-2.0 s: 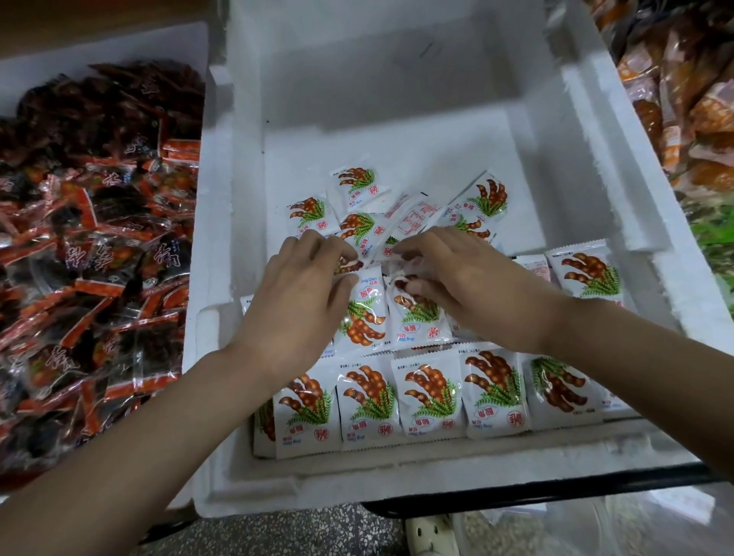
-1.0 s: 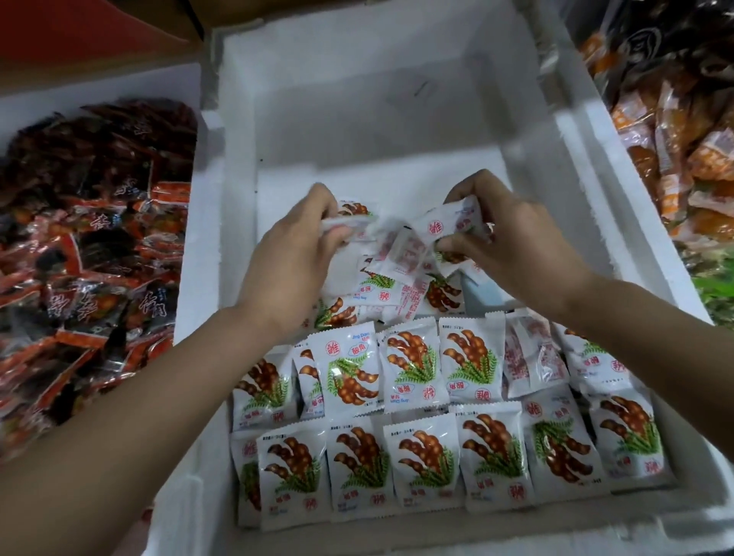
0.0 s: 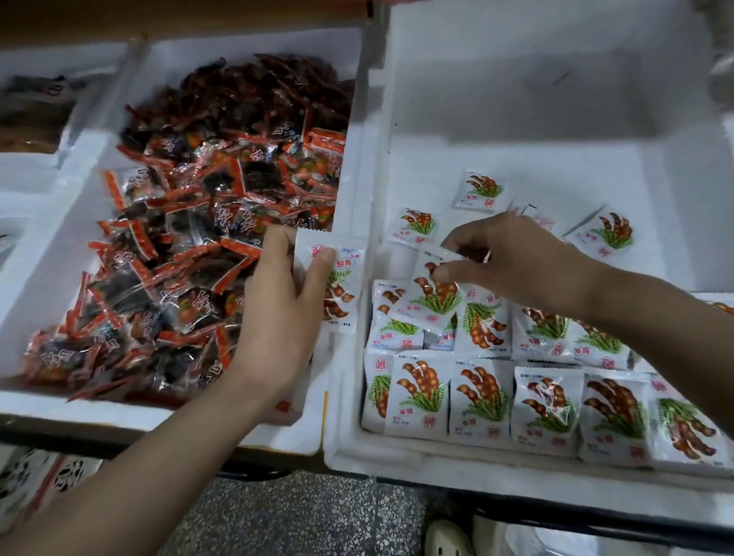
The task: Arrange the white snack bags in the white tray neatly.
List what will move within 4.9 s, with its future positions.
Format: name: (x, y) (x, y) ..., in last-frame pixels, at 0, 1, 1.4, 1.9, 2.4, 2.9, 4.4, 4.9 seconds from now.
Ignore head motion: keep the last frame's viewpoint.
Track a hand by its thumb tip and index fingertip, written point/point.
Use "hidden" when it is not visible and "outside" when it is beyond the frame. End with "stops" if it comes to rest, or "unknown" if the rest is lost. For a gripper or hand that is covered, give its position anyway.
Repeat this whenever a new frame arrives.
white snack bag: (330, 281) (408, 266) (469, 273) (492, 303) (493, 309) (502, 307) stops
white snack bag: (431, 290) (437, 311) stops
white snack bag: (415, 226) (415, 226) (415, 226) (415, 226) (415, 226) hidden (478, 174) (502, 208)
white snack bag: hidden hidden hidden (544, 222) (544, 222) hidden (590, 143) (554, 238)
white snack bag: hidden hidden hidden hidden hidden hidden (554, 258) (538, 267)
left hand: (328, 243)/(323, 253) (411, 257)/(421, 235) (450, 278)/(447, 255) (438, 342)/(445, 281) (412, 354)/(440, 283) (459, 248)/(467, 215) (505, 167)/(500, 174) (578, 230)/(554, 214)
right hand: (427, 270)/(440, 278) (416, 264)/(421, 229) (468, 262)/(475, 244) (478, 281)/(487, 283) (480, 285)/(469, 281) (529, 237)/(521, 205) (589, 151)/(598, 148) (597, 241)/(578, 225)

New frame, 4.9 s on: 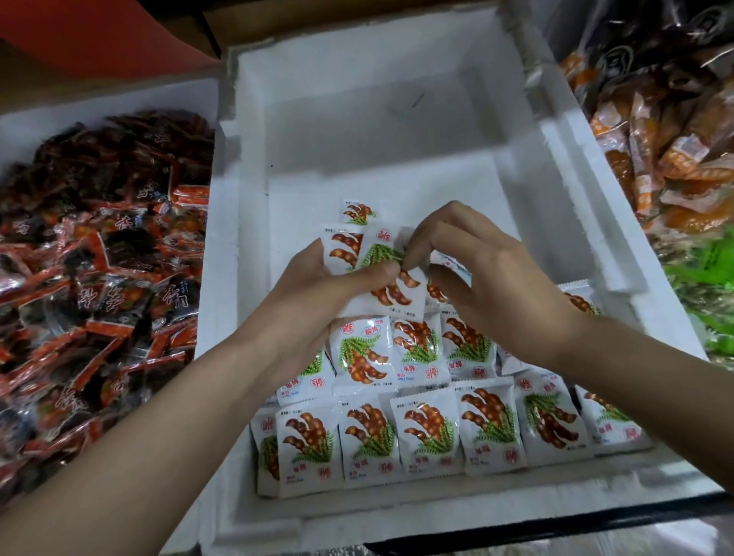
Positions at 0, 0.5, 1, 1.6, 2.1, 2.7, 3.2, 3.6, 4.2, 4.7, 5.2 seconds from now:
white snack bag: (342, 250) (304, 233) (283, 230) (279, 297) (279, 348) (121, 396) (141, 403) (177, 416) (207, 421) (221, 424) (371, 432)
white snack bag: (388, 273) (349, 249) (332, 235) hidden hidden (198, 405) (205, 413) (243, 430) (336, 448) (338, 445) (346, 454)
white snack bag: (410, 289) (411, 292) (413, 219) (338, 302) (351, 360) (296, 434) (269, 468) stops
left hand: (397, 266)/(390, 247) (353, 247)/(340, 223) (336, 232)/(317, 212) (307, 285)/(329, 270) (351, 372)/(316, 316) (175, 394)/(184, 359) (190, 403)/(198, 365) (221, 435)/(229, 386) (226, 416)/(222, 373) (244, 411)/(234, 369) (357, 431)/(347, 405)
right hand: (432, 266)/(403, 259) (405, 284)/(409, 252) (415, 221)/(423, 208) (368, 316)/(355, 306) (353, 331)/(363, 329) (299, 411)/(309, 412) (267, 446)/(271, 425) (295, 420)/(280, 357) (333, 417)/(324, 402) (348, 424)/(340, 400) (371, 390)/(364, 396)

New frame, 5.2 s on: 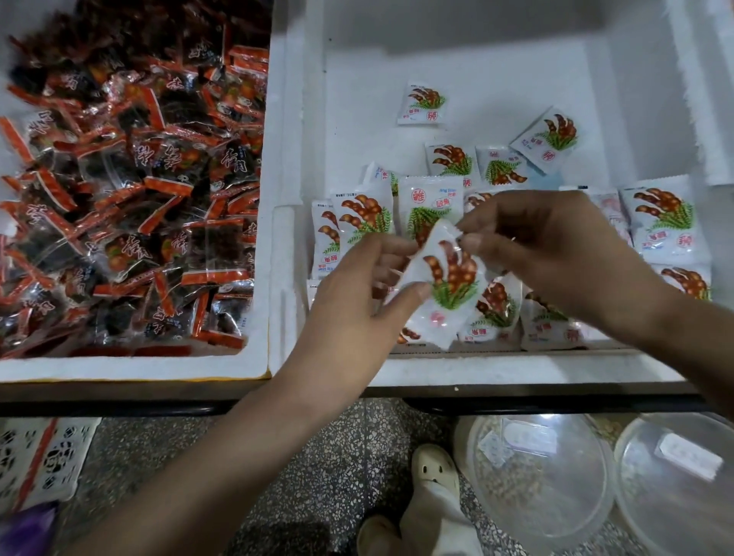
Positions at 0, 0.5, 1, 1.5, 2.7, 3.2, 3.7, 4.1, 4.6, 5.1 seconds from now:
white snack bag: (447, 283) (474, 310) (467, 310) stops
white snack bag: (381, 177) (381, 177) (381, 177) (381, 177) (450, 65) (546, 121) (532, 195) (600, 222) (621, 291) (611, 299)
white snack bag: (452, 163) (452, 163) (452, 163) (452, 163) (559, 54) (551, 296) (535, 310) (531, 315) stops
left hand: (432, 284)/(426, 255) (402, 312)/(410, 265) (411, 298)/(410, 267) (437, 204)/(430, 184) (462, 67)/(449, 35) (556, 130)/(544, 102) (550, 195)/(522, 180) (600, 228)/(587, 216) (526, 307)/(549, 264) (513, 321)/(557, 266)
right hand: (454, 241)/(449, 242) (458, 269)/(442, 264) (461, 268)/(449, 268) (512, 182)/(500, 176) (577, 3)/(574, 25) (540, 257)/(564, 267) (529, 272)/(524, 240) (615, 245)/(588, 202) (613, 273)/(623, 248) (607, 282)/(613, 252)

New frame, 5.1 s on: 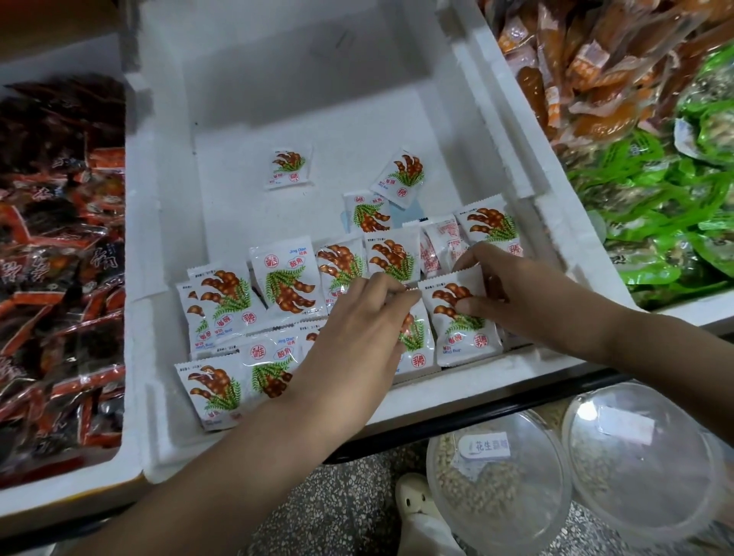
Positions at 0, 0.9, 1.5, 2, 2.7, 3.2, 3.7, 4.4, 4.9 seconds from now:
white snack bag: (288, 166) (288, 166) (297, 182) (309, 153) (306, 144) (257, 145) (250, 154) (403, 197) (443, 220)
white snack bag: (401, 177) (401, 176) (408, 177) (409, 152) (353, 142) (291, 167) (291, 181) (433, 224) (457, 245)
white snack bag: (369, 213) (369, 213) (369, 213) (369, 213) (369, 213) (366, 213) (371, 181) (515, 237) (521, 303)
left hand: (388, 354)/(410, 295) (318, 172)/(322, 148) (324, 186)/(300, 159) (325, 156)/(277, 117) (297, 107)/(304, 122) (309, 157)/(280, 135) (311, 172)/(278, 148) (466, 221)/(437, 182) (493, 240)/(461, 199)
right hand: (450, 303)/(450, 274) (407, 172)/(391, 138) (399, 181)/(405, 146) (406, 137)/(406, 150) (361, 131)/(359, 134) (360, 209)/(347, 176) (367, 177)/(366, 158) (503, 229)/(526, 210) (534, 267)/(512, 249)

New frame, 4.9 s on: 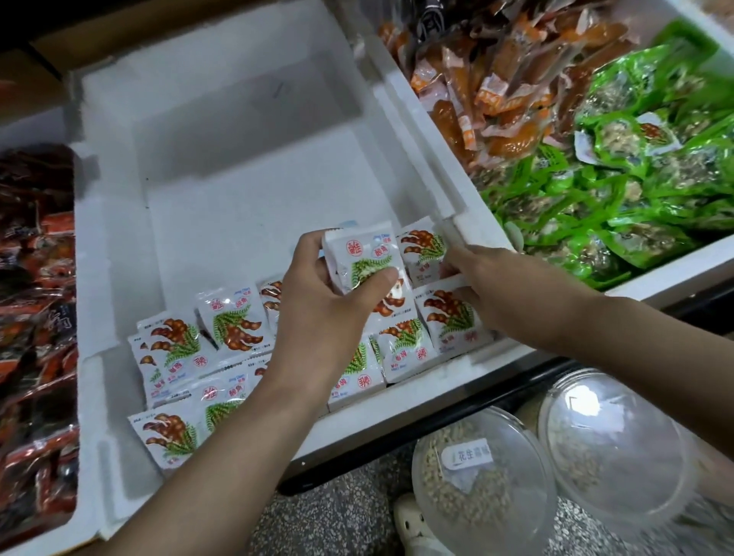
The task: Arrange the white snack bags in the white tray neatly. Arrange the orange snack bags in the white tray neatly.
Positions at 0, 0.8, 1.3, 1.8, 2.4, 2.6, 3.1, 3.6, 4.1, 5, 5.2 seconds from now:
white snack bag: (335, 258) (327, 275) (323, 285) (366, 247) (382, 255) (379, 254) (321, 276) (238, 307) hidden hidden hidden
white snack bag: (370, 273) (371, 312) (392, 243) (427, 247) (426, 244) (427, 244) (421, 245) (421, 245) hidden hidden hidden
pile of orange snack bags: (37, 332) (37, 332) (37, 332) (37, 332) (37, 332) (37, 332) (37, 332) (37, 332) (61, 346) (100, 292) (88, 303)
left hand: (400, 265)/(367, 233) (404, 327)/(389, 278) (341, 251)/(356, 254) (371, 225)/(365, 227) (378, 235)/(374, 225) (370, 232)/(368, 218) (217, 340)/(226, 337) outside outside outside outside
right hand: (459, 281)/(439, 266) (386, 298)/(380, 264) (411, 212)/(419, 215) (419, 209)/(416, 207) (413, 253)/(392, 200) (413, 244)/(393, 198) (320, 296)/(312, 272) outside/(5, 499) (39, 540)/outside (21, 397)/outside outside

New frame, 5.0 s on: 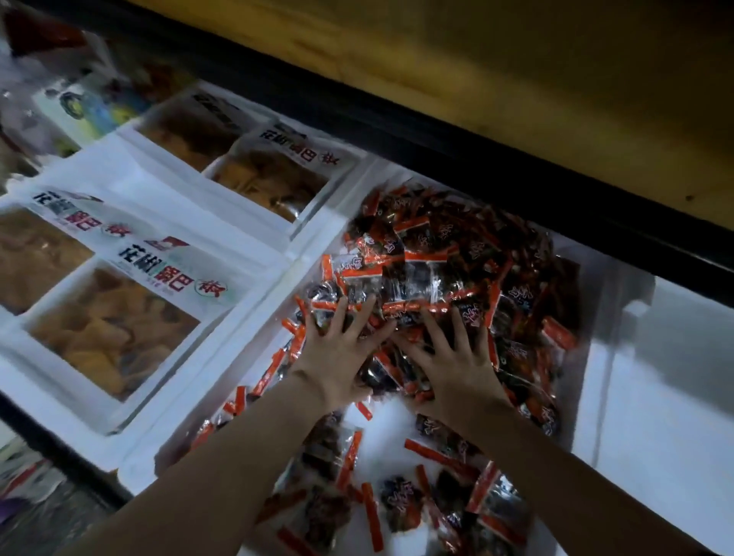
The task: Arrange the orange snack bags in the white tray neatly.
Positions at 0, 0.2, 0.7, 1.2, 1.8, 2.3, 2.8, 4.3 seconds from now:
pile of orange snack bags: (430, 321) (428, 331) (418, 358) (432, 320) (435, 299) (421, 342) (429, 312) (402, 364)
left hand: (377, 386)/(396, 315) (354, 395)/(381, 332) (202, 474)/(313, 410) (354, 386)/(406, 325) (390, 307)/(429, 249) (406, 475)/(436, 411) (436, 369)/(458, 314) (330, 452)/(348, 411)
right hand: (410, 428)/(409, 341) (383, 417)/(390, 325) outside/(347, 432) (406, 415)/(406, 332) (430, 333)/(446, 281) (408, 509)/(466, 439) (431, 394)/(473, 331) (360, 444)/(376, 417)

